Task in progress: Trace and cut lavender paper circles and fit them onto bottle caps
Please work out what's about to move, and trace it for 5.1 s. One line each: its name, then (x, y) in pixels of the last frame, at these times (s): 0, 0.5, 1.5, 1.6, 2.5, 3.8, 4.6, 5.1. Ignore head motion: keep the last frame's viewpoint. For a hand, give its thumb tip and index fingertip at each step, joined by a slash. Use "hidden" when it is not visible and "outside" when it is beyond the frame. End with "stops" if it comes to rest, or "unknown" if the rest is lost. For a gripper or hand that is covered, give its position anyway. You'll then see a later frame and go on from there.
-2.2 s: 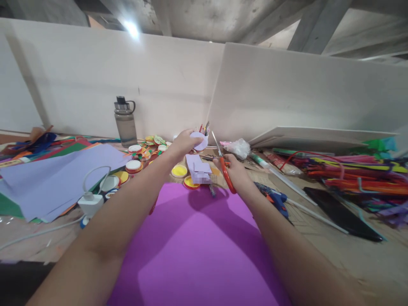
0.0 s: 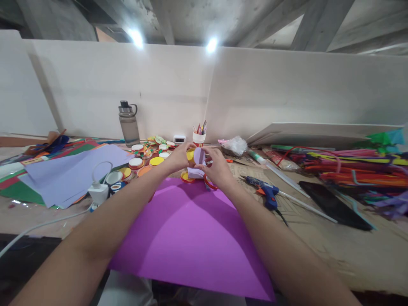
lavender paper circle: (199, 156) (204, 154) (208, 158) (208, 158) (183, 153) (176, 169) stops
lavender paper square with traced circle: hidden hidden hidden hidden (194, 162) (192, 161) (166, 146) (173, 147)
yellow-topped cap with pale rim: (191, 156) (198, 155) (208, 160) (208, 160) (183, 154) (176, 172) stops
left hand: (198, 166)/(198, 149) (202, 158)/(206, 146) (209, 157)/(212, 154) (209, 156)/(212, 156) (183, 153)/(185, 151) (186, 153)/(186, 156) (168, 145)/(165, 142) unknown
right hand: (195, 163)/(199, 148) (202, 162)/(203, 145) (208, 152)/(210, 155) (208, 153)/(211, 156) (199, 161)/(200, 161) (203, 164)/(202, 169) (187, 185)/(186, 183) unknown

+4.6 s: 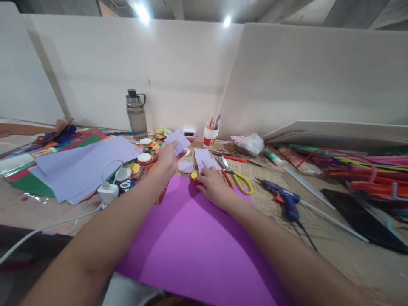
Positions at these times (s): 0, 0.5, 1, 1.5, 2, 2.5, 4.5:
lavender paper square with traced circle: (178, 142) (186, 145) (197, 148) (177, 134) (171, 132) (169, 130) (227, 187)
yellow-topped cap with red rim: (196, 177) (192, 180) (187, 183) (182, 187) stops

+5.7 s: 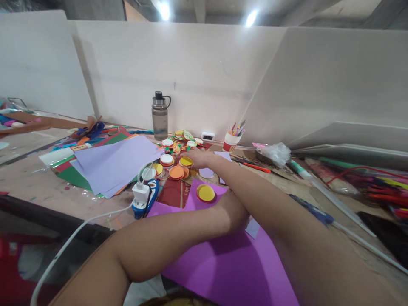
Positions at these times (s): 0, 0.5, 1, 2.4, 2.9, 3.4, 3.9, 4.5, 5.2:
scissors with red and yellow handles: (263, 189) (263, 189) (263, 189) (263, 189) (263, 189) (263, 189) (263, 189) (263, 189) (249, 182)
lavender paper square with traced circle: hidden (254, 225) (247, 219) (247, 219) (247, 219) (247, 219) (254, 210) (264, 197) (230, 162)
yellow-topped cap with orange rim: (186, 162) (209, 144) (248, 167) (239, 180) (231, 196) (222, 207) stops
yellow-topped cap with white rim: (186, 161) (207, 143) (246, 166) (219, 160) (217, 159) (221, 183) stops
right hand: (189, 168)/(179, 157) (206, 153)/(206, 139) (241, 175)/(244, 158) (244, 170)/(235, 174) (231, 188)/(222, 188) (226, 194)/(223, 197) unknown

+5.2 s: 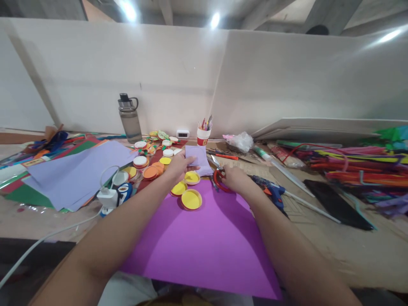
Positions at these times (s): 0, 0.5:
scissors with red and yellow handles: (221, 173) (234, 153)
lavender paper square with traced circle: (196, 156) (186, 147)
left hand: (199, 157)/(197, 152) (189, 144)/(187, 143)
right hand: (221, 178)/(224, 173) (227, 158)/(231, 140)

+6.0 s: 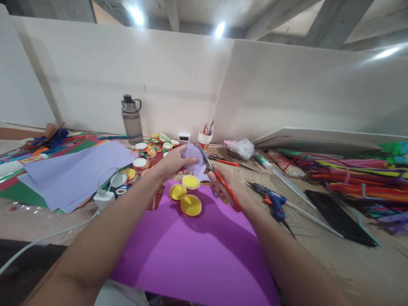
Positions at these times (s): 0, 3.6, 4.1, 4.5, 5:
left hand: (201, 160)/(197, 152) (197, 161)/(197, 155) (202, 151)/(197, 150) stops

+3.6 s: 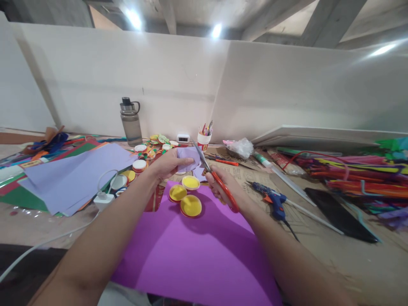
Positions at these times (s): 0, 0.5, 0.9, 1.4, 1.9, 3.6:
lavender paper square with traced circle: (188, 157) (194, 151) (194, 154) stops
left hand: (196, 162)/(196, 156) (201, 152)/(196, 151) (201, 153)/(196, 152) stops

